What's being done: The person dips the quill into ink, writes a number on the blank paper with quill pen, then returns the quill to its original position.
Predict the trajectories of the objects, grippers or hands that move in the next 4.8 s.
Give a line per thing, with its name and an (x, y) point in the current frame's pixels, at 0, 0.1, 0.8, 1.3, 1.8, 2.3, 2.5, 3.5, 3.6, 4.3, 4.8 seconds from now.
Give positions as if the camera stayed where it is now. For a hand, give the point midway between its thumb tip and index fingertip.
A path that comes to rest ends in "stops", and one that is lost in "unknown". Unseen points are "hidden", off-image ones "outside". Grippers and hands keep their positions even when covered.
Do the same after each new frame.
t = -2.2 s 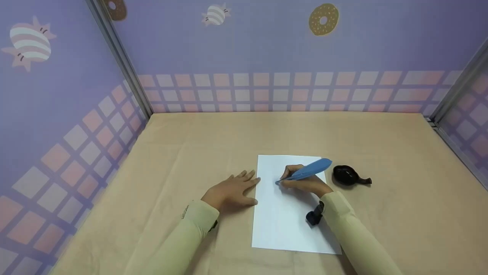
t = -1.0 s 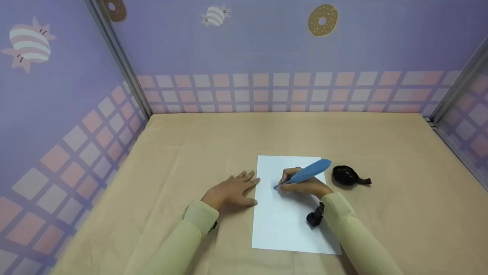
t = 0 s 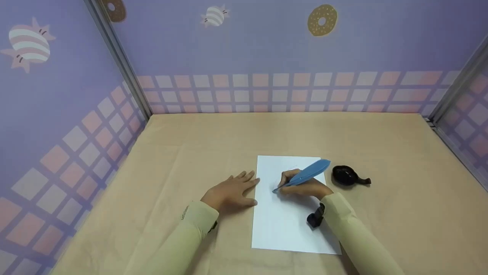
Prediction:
blue feather quill pen: (303, 175) (304, 176) (304, 177) (303, 179) (304, 181) (303, 183) (303, 184) (302, 187) (302, 188) (304, 191) (306, 192)
right hand: (278, 188) (277, 188) (277, 191) (278, 193) (278, 196) (278, 199) (278, 200) (280, 207) (280, 208) (283, 213) (286, 215)

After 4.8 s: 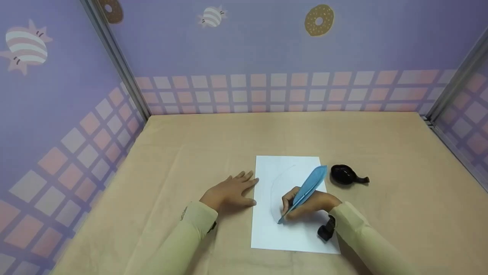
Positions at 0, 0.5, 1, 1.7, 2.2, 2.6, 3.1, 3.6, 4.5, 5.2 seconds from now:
blue feather quill pen: (305, 192) (307, 193) (310, 194) (313, 195) (318, 195) (321, 194) (323, 193) (326, 190) (328, 187) (331, 184)
right hand: (284, 214) (288, 217) (291, 219) (296, 220) (302, 220) (304, 219) (309, 218) (312, 216) (315, 213) (317, 209)

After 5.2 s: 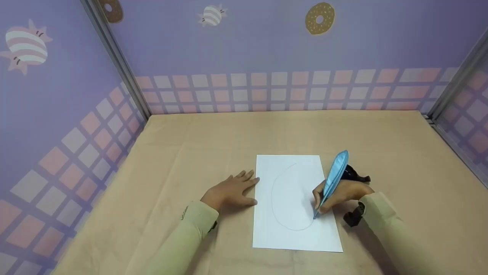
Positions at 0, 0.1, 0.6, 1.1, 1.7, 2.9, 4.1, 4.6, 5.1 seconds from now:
blue feather quill pen: (332, 183) (332, 182) (334, 178) (334, 176) (333, 174) (330, 169) (325, 167) stops
right hand: (318, 208) (318, 207) (318, 204) (317, 200) (316, 197) (310, 190) (303, 187) (300, 186) (299, 187)

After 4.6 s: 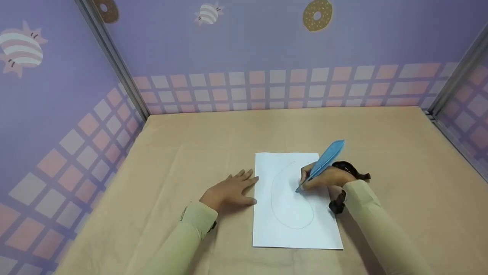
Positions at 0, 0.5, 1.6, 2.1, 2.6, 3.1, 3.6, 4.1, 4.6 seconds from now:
blue feather quill pen: (322, 165) (321, 165) (320, 166) (318, 165) (314, 167) (312, 167) (307, 168) (305, 169) (302, 171)
right hand: (300, 185) (298, 185) (297, 185) (295, 185) (291, 186) (289, 186) (285, 188) (282, 189) (280, 190)

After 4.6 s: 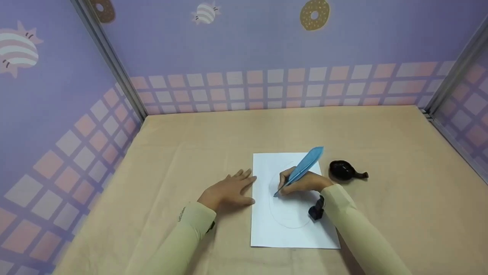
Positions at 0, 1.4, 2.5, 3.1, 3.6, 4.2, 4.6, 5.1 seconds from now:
blue feather quill pen: (300, 170) (296, 172) (297, 173) (298, 173) (305, 168) (314, 166) (321, 166) (328, 166)
right hand: (278, 190) (275, 192) (275, 192) (276, 191) (281, 186) (287, 180) (291, 178) (297, 174)

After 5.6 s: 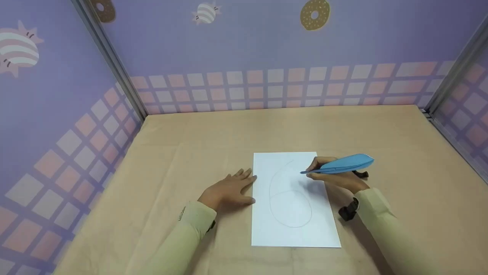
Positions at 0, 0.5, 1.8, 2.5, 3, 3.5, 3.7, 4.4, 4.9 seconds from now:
blue feather quill pen: (339, 166) (346, 167) (371, 176) (384, 178) (389, 178) (392, 176) (390, 177) (383, 182) (381, 189)
right hand: (305, 172) (313, 172) (334, 171) (347, 170) (354, 170) (357, 170) (358, 171) (359, 174) (359, 177)

